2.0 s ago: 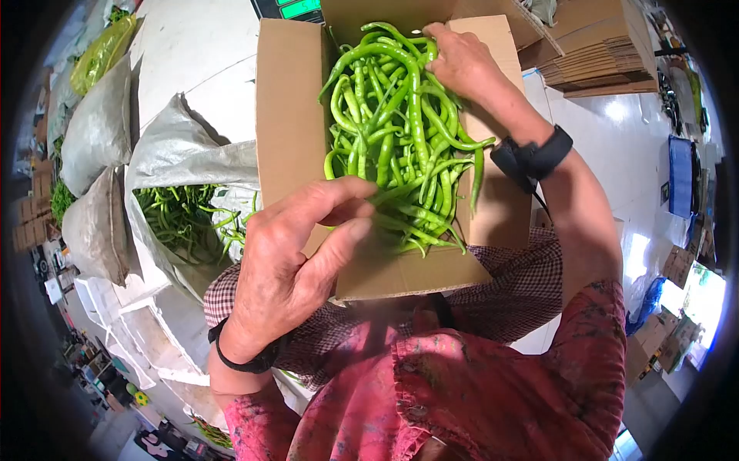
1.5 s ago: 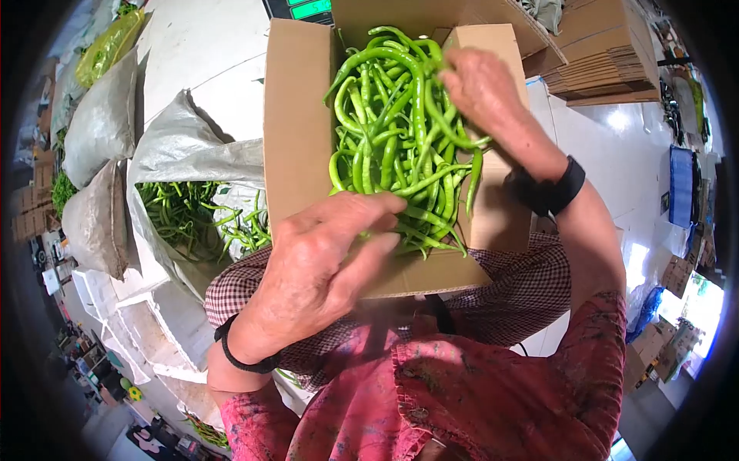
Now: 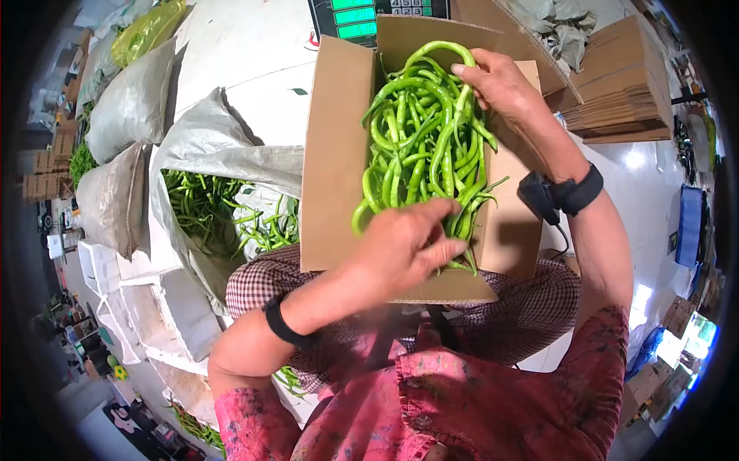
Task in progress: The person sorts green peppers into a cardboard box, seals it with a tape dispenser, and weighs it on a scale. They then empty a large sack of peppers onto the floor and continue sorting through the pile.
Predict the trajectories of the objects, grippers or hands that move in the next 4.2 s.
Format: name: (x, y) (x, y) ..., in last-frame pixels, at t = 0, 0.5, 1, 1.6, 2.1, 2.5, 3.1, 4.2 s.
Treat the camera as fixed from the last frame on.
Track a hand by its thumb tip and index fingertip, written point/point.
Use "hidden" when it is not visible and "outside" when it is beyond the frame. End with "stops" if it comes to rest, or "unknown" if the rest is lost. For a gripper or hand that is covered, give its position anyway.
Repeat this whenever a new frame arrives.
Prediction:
cardboard box: (425, 164) (425, 164) (425, 164) (425, 164) (436, 169) (432, 179) (429, 195) (438, 173)
long hooked green pepper: (468, 71) (397, 38) (394, 67) (410, 72) hidden hidden hidden hidden
left hand: (462, 246)/(453, 210) (439, 281)/(448, 241) (434, 296)/(452, 257) (308, 160)/(277, 133) (353, 185)/(353, 187) (350, 193)/(356, 192) (345, 199)/(347, 187) (204, 240)/(210, 225)
right hand: (450, 69)/(451, 76) (407, 48)/(411, 36) (410, 73)/(410, 63) (536, 122)/(552, 97) (533, 170)/(525, 169) (519, 173)/(520, 185) (535, 170)/(550, 158) (384, 252)/(378, 203)

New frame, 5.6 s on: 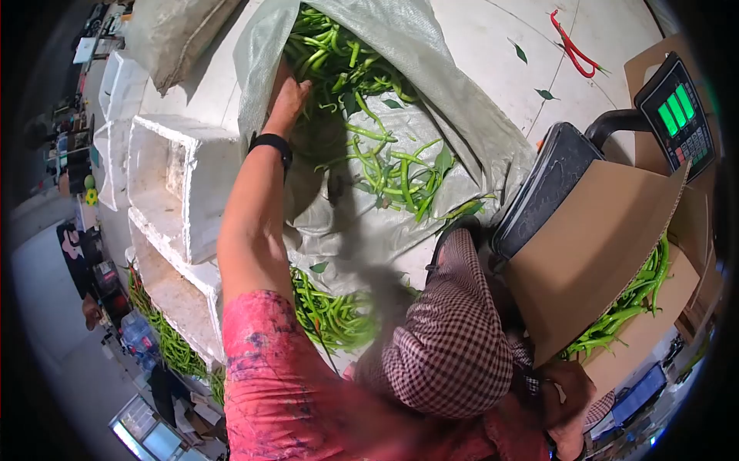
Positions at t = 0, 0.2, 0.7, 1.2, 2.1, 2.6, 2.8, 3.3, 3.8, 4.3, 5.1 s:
handful of green peppers: hidden hidden hidden (314, 52) (354, 172) (343, 205) (337, 238) outside (519, 450) (518, 416) (521, 385)
bunch of curled green peppers: hidden hidden hidden hidden hidden hidden hidden hidden hidden (569, 390) (568, 406)
left hand: (311, 93)/(295, 85) (302, 68)/(308, 66) (307, 63)/(299, 73) (314, 46)/(311, 59) (352, 175)/(343, 145) (309, 202)/(322, 148) (270, 238)/(296, 154) outside outside/(567, 414) (528, 422)/(554, 366) (540, 390)/(555, 337)
right hand: (547, 385)/(548, 376) (547, 384)/(548, 375) (545, 363)/(542, 361) (544, 358)/(542, 356) (550, 370)/(550, 362) (553, 398)/(556, 393) (543, 419)/(545, 416) outside (517, 451)/(547, 425) (570, 424)/(572, 383) (609, 410)/(603, 389)

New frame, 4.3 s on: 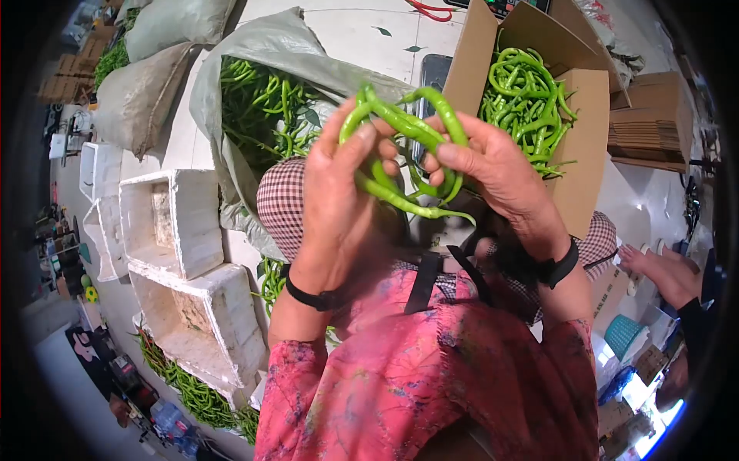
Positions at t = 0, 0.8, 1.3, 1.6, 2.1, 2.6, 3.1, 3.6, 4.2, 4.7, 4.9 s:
handful of green peppers: (387, 156) (397, 157) (397, 169) (399, 171) (407, 166) (405, 164) (412, 156) (418, 155) stops
bunch of curled green peppers: (436, 133) (470, 164) (623, 109) (504, 175) stops
thick curved green pepper: hidden hidden hidden hidden hidden hidden hidden hidden (544, 123) (537, 147) (577, 147)
left hand: (366, 126)/(366, 97) (389, 129)/(388, 107) (382, 132)/(383, 110) (388, 130)/(384, 109) (394, 128)/(387, 106) (386, 124)/(384, 103) (394, 116)/(397, 102) (401, 116)/(402, 100) (403, 122)/(404, 102) (403, 124)/(404, 105) (411, 122)/(408, 105)
right hand: (444, 135)/(426, 120) (519, 134)/(480, 119) (634, 130)/(633, 96) (533, 208)/(526, 177) (536, 200)/(529, 191) (562, 215)/(550, 197) (553, 194)/(543, 181) (549, 204)/(540, 187) (552, 178)/(548, 171) (538, 174)/(549, 181) (584, 153)/(580, 169)

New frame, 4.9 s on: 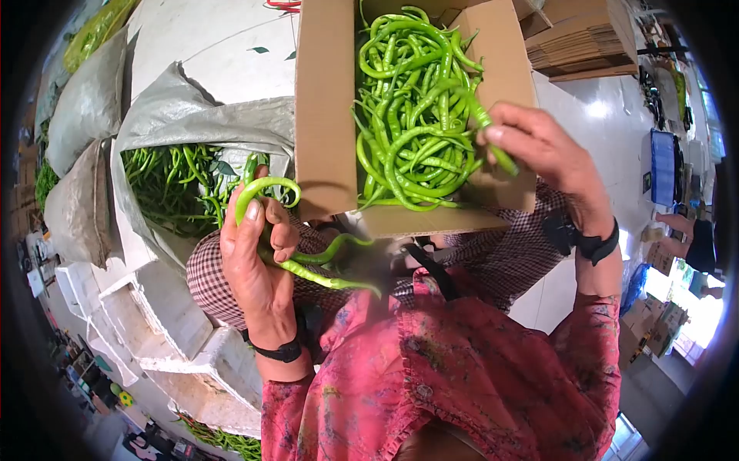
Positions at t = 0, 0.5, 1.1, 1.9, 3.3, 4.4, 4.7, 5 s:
cardboard box: (416, 109) (416, 109) (416, 109) (416, 106) (431, 113) (431, 122) stops
handful of green peppers: (286, 230) (306, 234) (114, 231) hidden hidden hidden hidden hidden
thick curved green pepper: (483, 121) (390, 184) (174, 173) hidden hidden hidden hidden hidden
left hand: (254, 203)/(257, 169) (326, 236)/(307, 170) (73, 231)/(77, 189) (259, 115)/(262, 97) (364, 70)/(358, 47) (407, 29)/(403, 23) (431, 50)/(416, 29) (435, 110)/(426, 73)
right hand: (492, 131)/(496, 147) (413, 249)/(434, 225) (446, 264)/(437, 250) (516, 107)/(518, 88) (529, 99)/(534, 82) (458, 62)/(454, 65) (464, 64)/(459, 58) (462, 144)/(448, 121)

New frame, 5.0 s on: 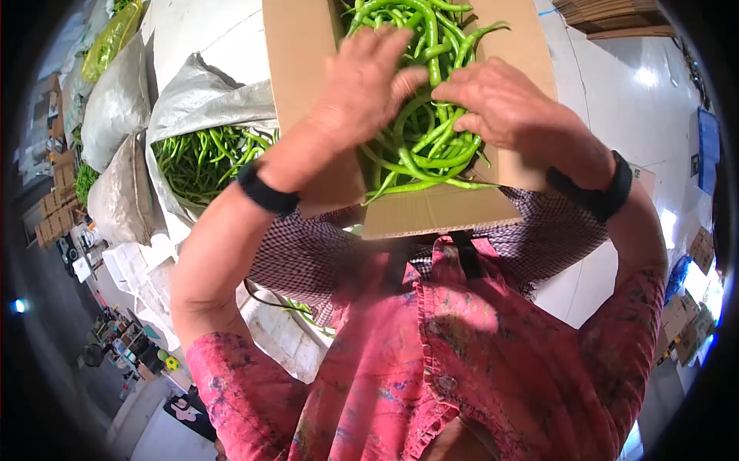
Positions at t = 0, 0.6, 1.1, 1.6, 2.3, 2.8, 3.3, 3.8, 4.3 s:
cardboard box: (416, 92) (416, 92) (416, 92) (416, 92) (410, 85) (414, 91) (415, 103) (408, 106) (404, 112)
left hand: (418, 73)/(405, 33) (440, 109)/(440, 55) (433, 66)/(433, 27) (432, 43)/(419, 9) outside (408, 40)/(412, 8) (416, 51)/(413, 13) (421, 54)/(413, 14) (420, 57)/(404, 12)
right hand: (453, 109)/(435, 84) (463, 174)/(436, 142) (482, 79)/(479, 50) (458, 70)/(464, 61) (475, 74)/(470, 38) (460, 71)/(451, 47) (462, 218)/(455, 187) (450, 230)/(449, 223) (394, 193)/(383, 183)

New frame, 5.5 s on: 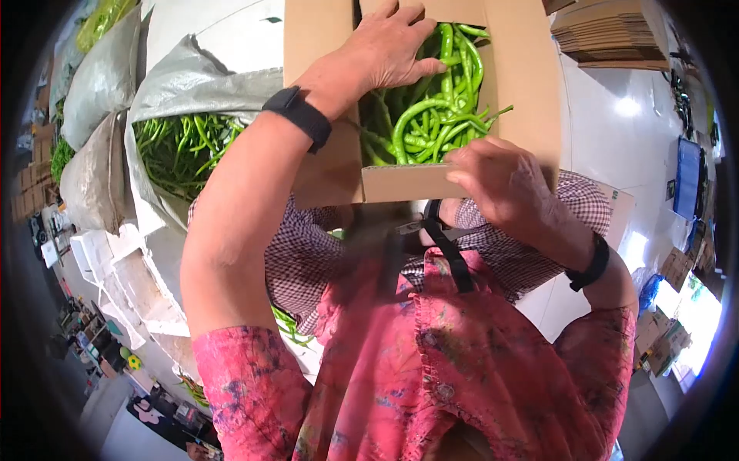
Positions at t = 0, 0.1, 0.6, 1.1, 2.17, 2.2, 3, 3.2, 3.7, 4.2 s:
cardboard box: (425, 95) (426, 90) (433, 81) (433, 83) (418, 80) (414, 80) (432, 85) (431, 87) stops
left hand: (439, 64)/(434, 18) (439, 65)/(433, 18) (473, 68)/(442, 22) (448, 111)/(435, 34) (456, 85)/(442, 37) (454, 86)/(441, 38) (441, 112)/(435, 47) (405, 105)/(431, 49) (396, 96)/(419, 51) (431, 119)/(431, 50)
right hand: (458, 183)/(462, 171) (460, 173)/(466, 161) (449, 143)/(466, 113) (450, 149)/(469, 120) (485, 95)/(485, 61) (466, 98)/(473, 59) (456, 99)/(466, 61) (469, 108)/(468, 63) (487, 94)/(464, 54) (427, 14)/outside

